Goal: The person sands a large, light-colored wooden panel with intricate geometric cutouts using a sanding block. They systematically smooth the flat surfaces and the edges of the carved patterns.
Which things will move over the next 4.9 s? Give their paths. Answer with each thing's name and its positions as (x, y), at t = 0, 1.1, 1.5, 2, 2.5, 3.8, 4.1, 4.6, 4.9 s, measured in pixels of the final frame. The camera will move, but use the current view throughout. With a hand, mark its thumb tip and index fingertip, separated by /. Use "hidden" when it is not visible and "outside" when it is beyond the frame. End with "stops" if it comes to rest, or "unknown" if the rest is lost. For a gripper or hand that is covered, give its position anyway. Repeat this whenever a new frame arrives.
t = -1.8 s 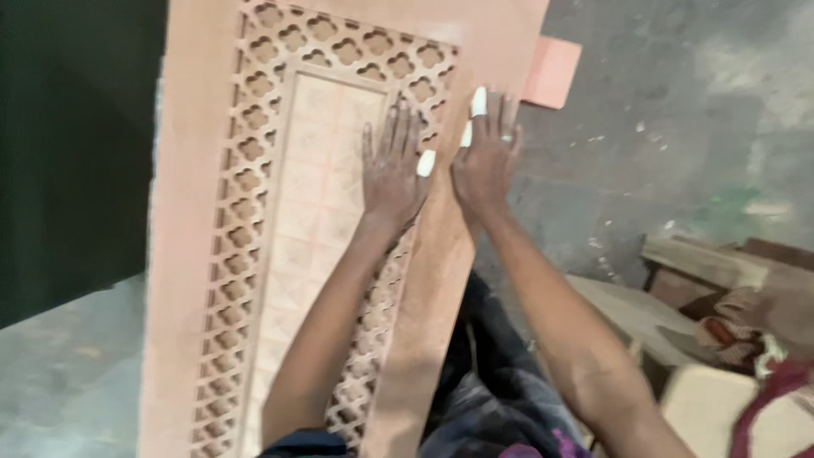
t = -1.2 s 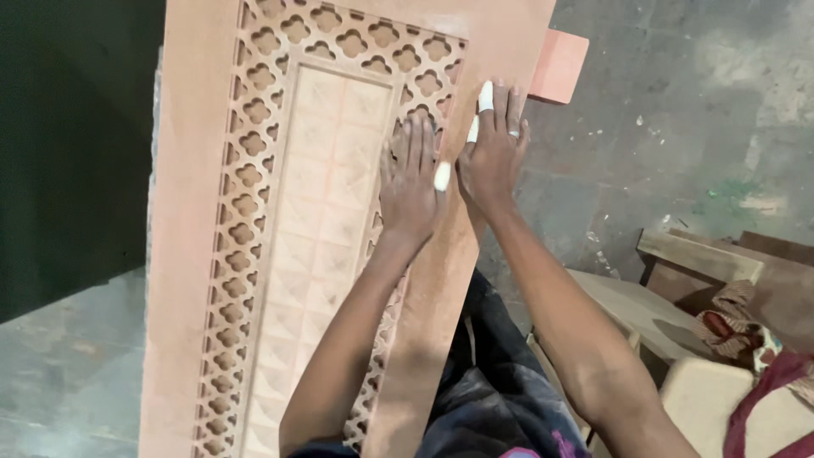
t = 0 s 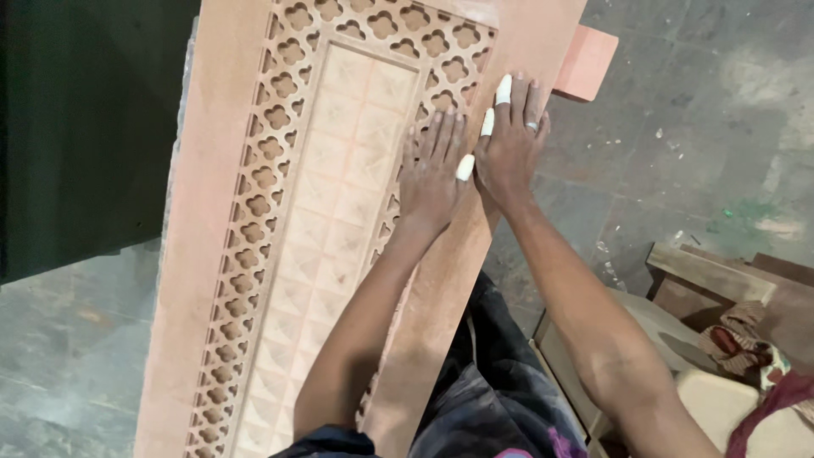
dark gray sanding pad: hidden hidden (401, 139) (410, 147) (396, 135) (417, 177) (414, 181) (398, 192) (415, 201)
left hand: (458, 173)/(454, 124) (455, 180)/(444, 135) (428, 184)/(414, 137) (438, 163)/(421, 118) (426, 158)/(405, 113) (452, 199)/(436, 156) (444, 207)/(428, 163) (424, 213)/(411, 167) (440, 226)/(431, 184)

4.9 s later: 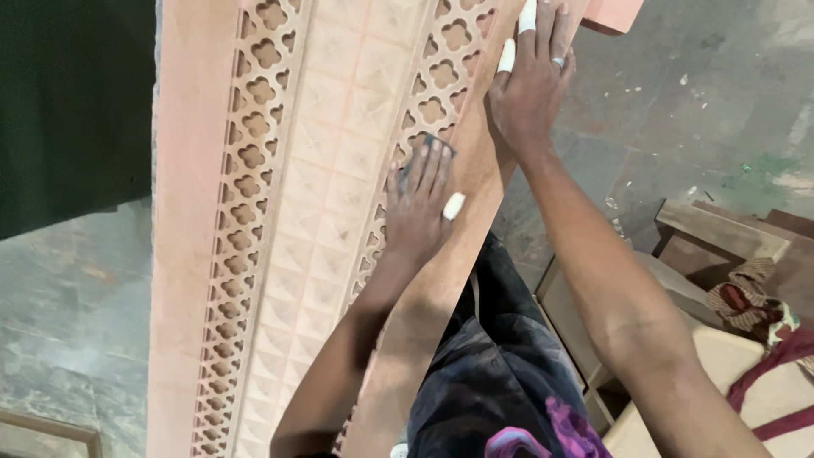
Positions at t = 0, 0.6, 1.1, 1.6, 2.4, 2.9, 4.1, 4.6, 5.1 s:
dark gray sanding pad: (425, 155) (414, 154) (418, 155) (411, 172) (408, 186) (419, 222) (439, 185) (430, 203) (421, 185)
left hand: (452, 183)/(443, 136) (460, 184)/(439, 144) (455, 187)/(431, 148) (458, 189)/(436, 149) (457, 207)/(433, 168) (434, 247)/(409, 218) (422, 263)/(392, 260) (434, 263)/(392, 258) (435, 267)/(395, 249)
right hand: (511, 71)/(524, 25) (504, 71)/(521, 36) (496, 90)/(504, 55) (492, 93)/(503, 57) (488, 81)/(506, 47) (491, 161)/(503, 124) (469, 193)/(430, 184) (458, 216)/(431, 199) (454, 220)/(422, 205)

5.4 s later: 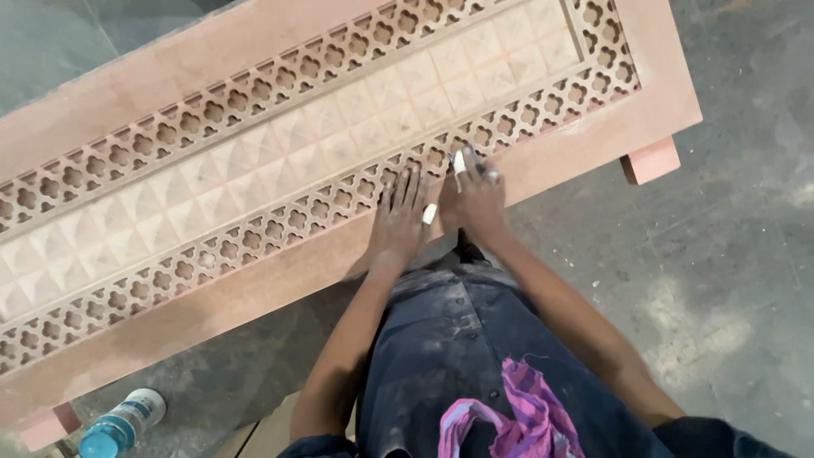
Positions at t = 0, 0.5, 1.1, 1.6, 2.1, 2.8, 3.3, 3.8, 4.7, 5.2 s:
dark gray sanding pad: (469, 164) (426, 183) (429, 171) (423, 164) (427, 198) (403, 175) (383, 199) (382, 188) (358, 199) (364, 220)
left hand: (431, 215)/(424, 176) (414, 220)/(402, 185) (413, 223)/(400, 188) (402, 225)/(388, 191) (387, 242)/(386, 203) (372, 213)/(363, 187) (357, 224)/(352, 198) (353, 224)/(345, 194) (338, 245)/(329, 214) (337, 245)/(326, 211)
right hand: (457, 195)/(452, 166) (427, 206)/(419, 183) (426, 197)/(421, 164) (421, 198)/(419, 162) (403, 215)/(405, 180) (384, 208)/(388, 180) (368, 222)/(374, 188) (363, 216)/(373, 185) (342, 232)/(346, 199) (348, 230)/(354, 193)

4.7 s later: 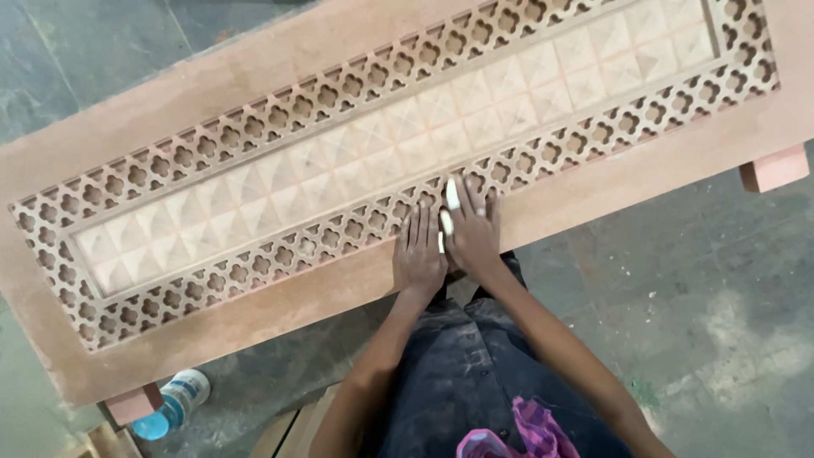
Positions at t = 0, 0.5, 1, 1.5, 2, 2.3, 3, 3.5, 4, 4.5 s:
dark gray sanding pad: (463, 195) (467, 216) (467, 176) (438, 192) (474, 181) (408, 197) (461, 213) (441, 228) (520, 213) (577, 239)
left hand: (438, 241)/(433, 209) (436, 241)/(429, 205) (392, 240)/(376, 214) (396, 238)/(376, 212) (398, 241)/(379, 214) (400, 241)/(384, 215) (404, 260)/(393, 225) (420, 270)/(413, 236) (453, 246)/(442, 208) (512, 213)/(516, 174)
right hand: (443, 228)/(451, 194) (448, 226)/(458, 188) (430, 216)/(439, 171) (432, 219)/(432, 178) (452, 215)/(455, 180) (415, 236)/(412, 211) (456, 243)/(461, 216) (460, 255)/(444, 229) (543, 205)/(534, 187) (597, 229)/(597, 213)

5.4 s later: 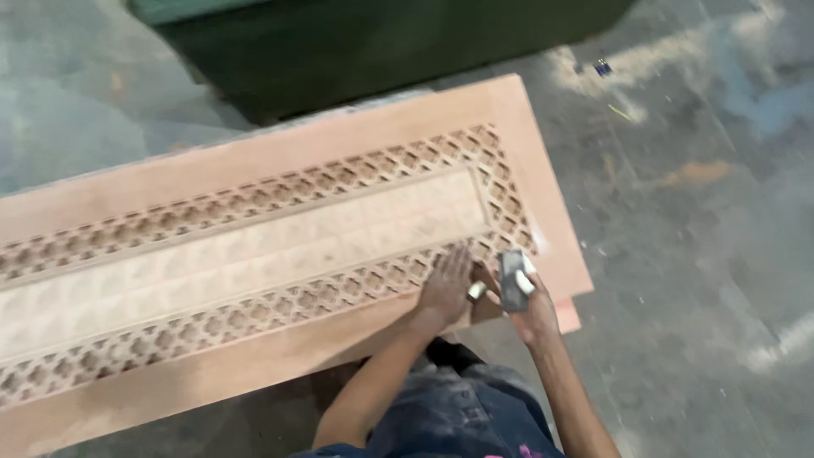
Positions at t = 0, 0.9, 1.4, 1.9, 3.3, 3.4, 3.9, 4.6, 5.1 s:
dark gray sanding pad: (513, 280) (529, 191) (480, 146) (500, 153) (540, 185) (529, 185) (521, 185) (539, 194) (532, 203)
left hand: (470, 290)/(466, 255) (491, 216)/(469, 188) (493, 203)/(462, 184) (504, 197)/(470, 192) (502, 200)/(469, 195) (499, 201)/(470, 196) (494, 204)/(470, 200) (534, 221)/(515, 216) (536, 213)/(527, 203)
right hand: (525, 275)/(512, 262) (544, 213)/(528, 185) (505, 163)/(482, 148) (518, 173)/(501, 165) (531, 205)/(514, 186) (528, 206)/(510, 186) (529, 214)/(505, 190) (545, 187)/(523, 177) (570, 204)/(540, 199)

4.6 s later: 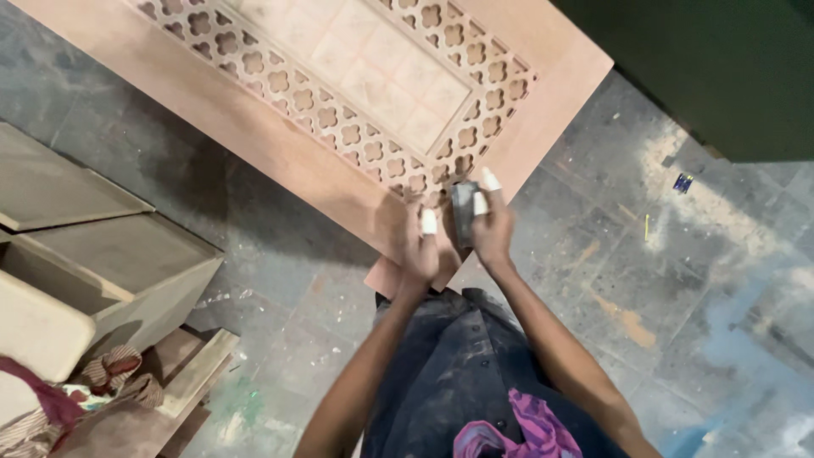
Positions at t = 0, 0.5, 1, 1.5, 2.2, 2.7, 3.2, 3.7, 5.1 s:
dark gray sanding pad: (466, 212) (444, 204) (466, 179) (451, 203) (469, 180) (443, 192) (447, 184) (464, 188) (455, 164)
left hand: (428, 218)/(423, 198) (438, 216)/(444, 202) (428, 231)/(403, 224) (431, 233)/(403, 230) (434, 229)/(403, 231) (432, 227)/(402, 231) (430, 228)/(400, 230) (450, 203)/(427, 199) (453, 184)/(450, 155)
right hand: (475, 214)/(474, 188) (463, 240)/(449, 207) (481, 203)/(454, 197) (486, 207)/(448, 210) (482, 171)/(467, 163) (455, 182)/(447, 174) (454, 175)/(446, 171) (462, 170)/(448, 174) (497, 154)/(527, 133)

